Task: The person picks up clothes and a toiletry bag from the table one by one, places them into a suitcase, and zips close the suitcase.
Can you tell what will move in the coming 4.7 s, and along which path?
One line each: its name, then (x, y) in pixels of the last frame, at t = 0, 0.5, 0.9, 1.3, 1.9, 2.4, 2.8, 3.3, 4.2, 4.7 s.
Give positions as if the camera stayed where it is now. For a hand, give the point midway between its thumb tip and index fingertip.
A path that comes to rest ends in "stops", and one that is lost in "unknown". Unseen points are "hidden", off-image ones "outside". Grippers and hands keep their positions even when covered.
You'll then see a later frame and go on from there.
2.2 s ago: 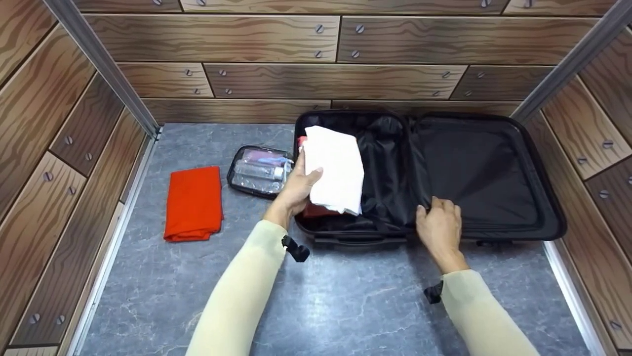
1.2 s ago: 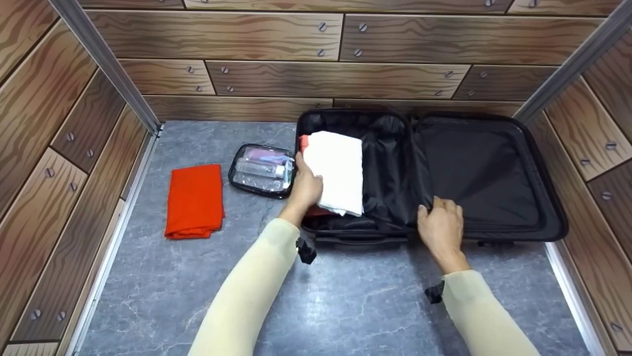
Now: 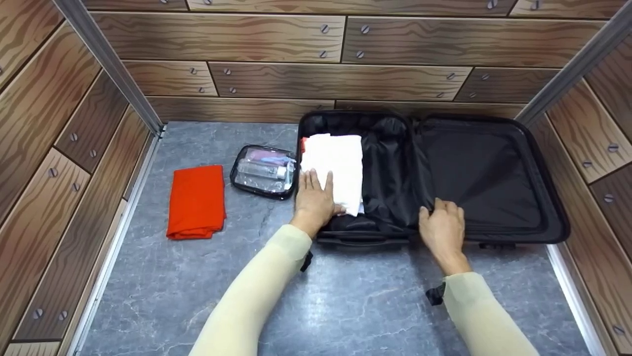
folded red garment: (196, 202) (196, 202) (196, 202) (196, 202) (196, 202) (196, 202) (198, 200) (201, 203) (208, 200) (208, 183)
left hand: (346, 194) (345, 195) (339, 191) (318, 182) (239, 187) (206, 210) (198, 211) (203, 216) (205, 199) (209, 181)

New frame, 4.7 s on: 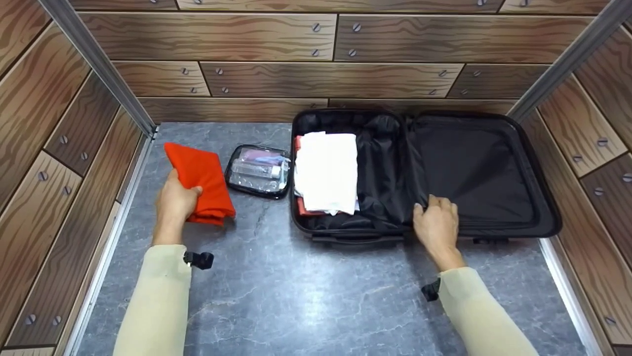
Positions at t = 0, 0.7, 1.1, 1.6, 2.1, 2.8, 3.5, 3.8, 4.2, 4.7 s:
folded red garment: (201, 184) (243, 150) (299, 146) (337, 158) (327, 166) stops
left hand: (202, 182) (244, 150) (298, 146) (332, 155) (316, 165) (346, 190) (343, 187) unknown

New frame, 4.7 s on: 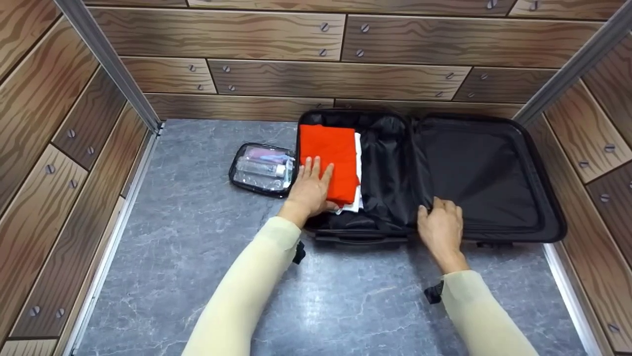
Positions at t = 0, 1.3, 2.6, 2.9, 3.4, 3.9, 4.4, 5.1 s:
clear toiletry bag with black trim: (263, 169) (265, 168) (265, 170) (263, 176) (261, 193) (255, 206) (254, 206) (259, 202)
left hand: (344, 190) (256, 171) (251, 183) (247, 186) (242, 186) (239, 196) (243, 216) (247, 207)

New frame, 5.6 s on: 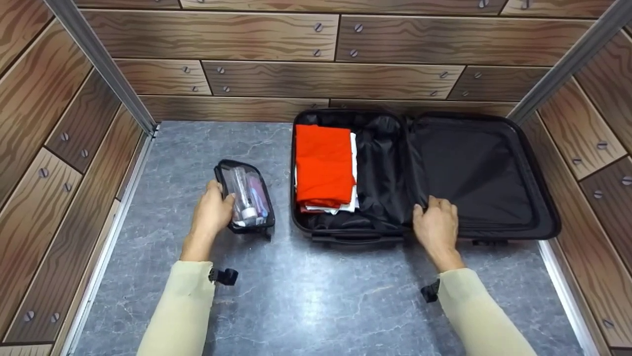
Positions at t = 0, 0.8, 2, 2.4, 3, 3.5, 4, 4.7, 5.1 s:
clear toiletry bag with black trim: (246, 196) (266, 160) (364, 159) (376, 168) (379, 176) stops
left hand: (240, 197) (260, 164) (355, 163) (369, 172) (373, 182) (368, 202) (360, 196) (329, 202) (314, 205)
right hand: (431, 204) (431, 204) (430, 205) (431, 204) (431, 205) (430, 205) (430, 205) (432, 205) (449, 211)

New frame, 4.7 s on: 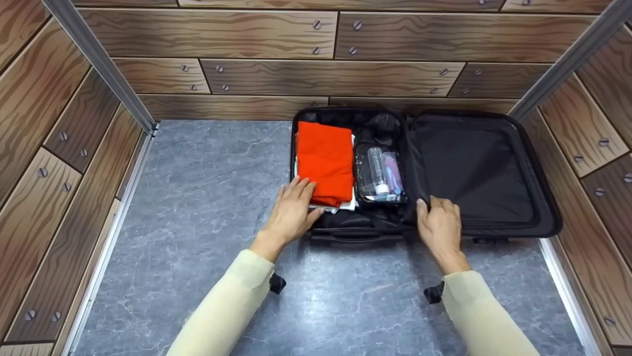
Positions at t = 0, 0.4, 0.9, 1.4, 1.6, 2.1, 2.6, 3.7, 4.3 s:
copper hard-shell suitcase with black lining: (424, 174) (424, 174) (426, 175) (426, 175) (426, 175) (426, 174) (428, 173) (437, 160) (428, 148)
left hand: (328, 200) (314, 204) (305, 207) stops
right hand: (432, 203) (449, 209) (470, 217) (505, 229) (506, 235) (492, 236) (492, 231) (511, 211) (490, 197)

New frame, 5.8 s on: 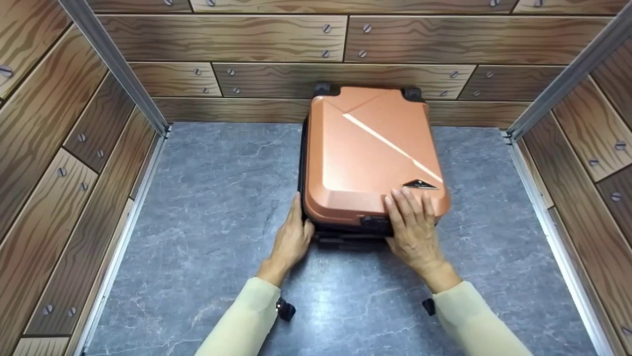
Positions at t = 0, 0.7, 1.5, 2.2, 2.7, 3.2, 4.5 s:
left hand: (312, 211) (311, 205) (318, 192) (311, 191) (319, 191) (318, 194) (328, 204)
right hand: (394, 216) (399, 216) (441, 190) (438, 191) (439, 193) (445, 203) (443, 224)

